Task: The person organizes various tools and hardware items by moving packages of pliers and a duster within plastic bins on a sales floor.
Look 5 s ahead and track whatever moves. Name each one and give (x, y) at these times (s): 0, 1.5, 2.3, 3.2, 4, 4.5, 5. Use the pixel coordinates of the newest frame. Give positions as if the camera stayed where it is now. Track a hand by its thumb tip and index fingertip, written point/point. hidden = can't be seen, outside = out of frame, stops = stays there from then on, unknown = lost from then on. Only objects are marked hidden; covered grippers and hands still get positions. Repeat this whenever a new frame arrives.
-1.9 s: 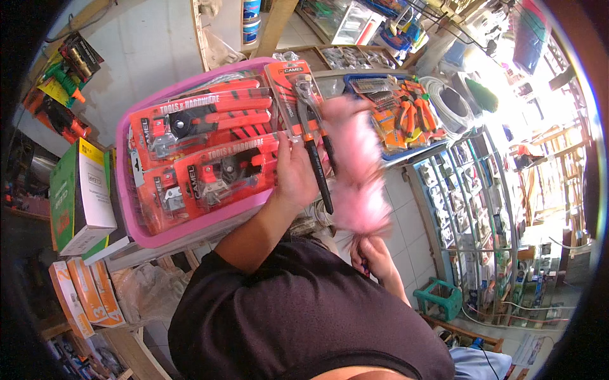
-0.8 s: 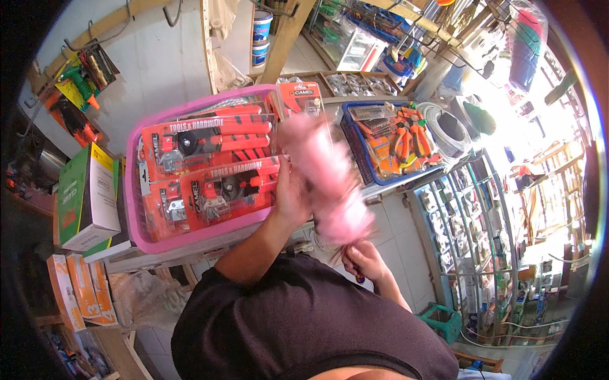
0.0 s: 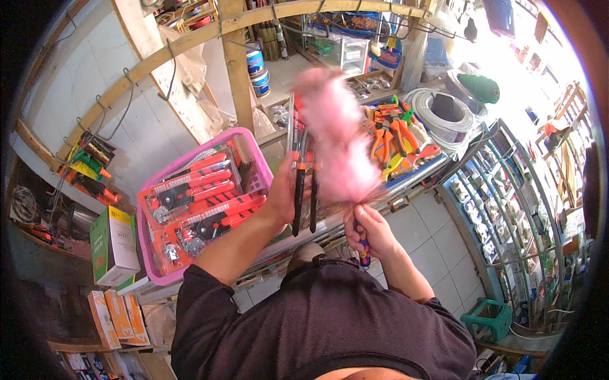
pink feather duster: (341, 147) (335, 188) (312, 197) (289, 170) (294, 155) (289, 186) (303, 190)
black-handled pliers on orange card: (303, 152) (293, 152) (273, 132) (297, 127) (301, 114) (296, 134) (279, 123)
left hand: (294, 150)/(320, 161) (268, 155)/(303, 156) (247, 152)/(291, 143) (270, 156)/(298, 154) (270, 155)/(295, 152) (276, 152)/(302, 152) (262, 152)/(298, 145)
right hand: (359, 207)/(350, 223) (342, 249)/(339, 259) (333, 261)/(334, 263) (325, 229)/(327, 233) (329, 211)/(331, 228) (333, 228)/(335, 240) (337, 241)/(339, 254)

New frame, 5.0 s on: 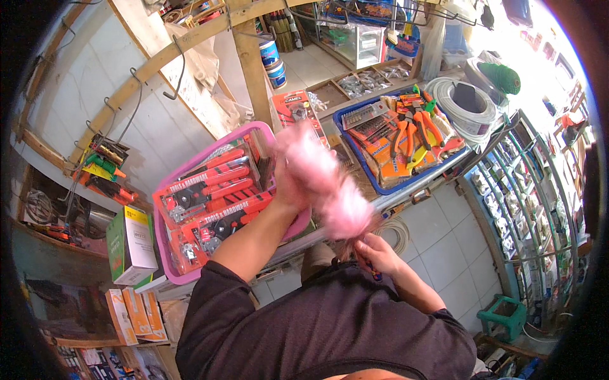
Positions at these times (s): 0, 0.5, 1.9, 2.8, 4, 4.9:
pink feather duster: (325, 185) (345, 196) (311, 183) (353, 141) (330, 190) (350, 189)
black-handled pliers on orange card: (299, 116) (303, 127) (310, 131) (314, 144) (302, 123) (300, 149)
left hand: (281, 146)/(320, 139) (274, 148)/(316, 142) (290, 148)/(324, 146) (294, 145)/(330, 144) (283, 144)/(317, 137) (277, 150)/(312, 144)
right hand: (360, 238)/(362, 252) (371, 247)/(371, 262) (356, 230)/(357, 239) (361, 202)/(360, 218) (358, 242)/(360, 258) (363, 253)/(363, 263)

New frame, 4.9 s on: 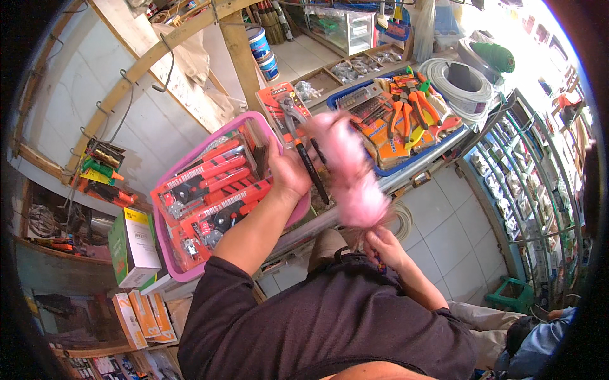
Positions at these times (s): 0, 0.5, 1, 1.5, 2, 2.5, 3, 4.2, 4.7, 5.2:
pink feather duster: (350, 173) (355, 171) (348, 156) (342, 135) (349, 115) (357, 116) (360, 121) (353, 163) (342, 180) (343, 190)
black-handled pliers on orange card: (297, 135) (301, 133) (304, 126) (300, 128) (308, 127) (318, 128) (323, 126) (312, 102) (314, 111) (320, 117)
left hand: (274, 137)/(308, 129) (276, 134)/(312, 128) (285, 130)/(317, 129) (281, 132)/(321, 129) (292, 130)/(319, 133) (298, 128)/(329, 129) (302, 128)/(334, 129) (302, 125)/(333, 123) (293, 125)/(329, 120) (293, 128)/(331, 128)
right hand: (366, 237)/(367, 247) (369, 231)/(370, 244) (359, 219)/(358, 228) (358, 196)/(357, 207) (360, 175)/(362, 193) (369, 180)/(366, 195) (369, 188)/(363, 201) (365, 220)/(365, 230) (365, 232)/(364, 243) (363, 244)/(363, 249)

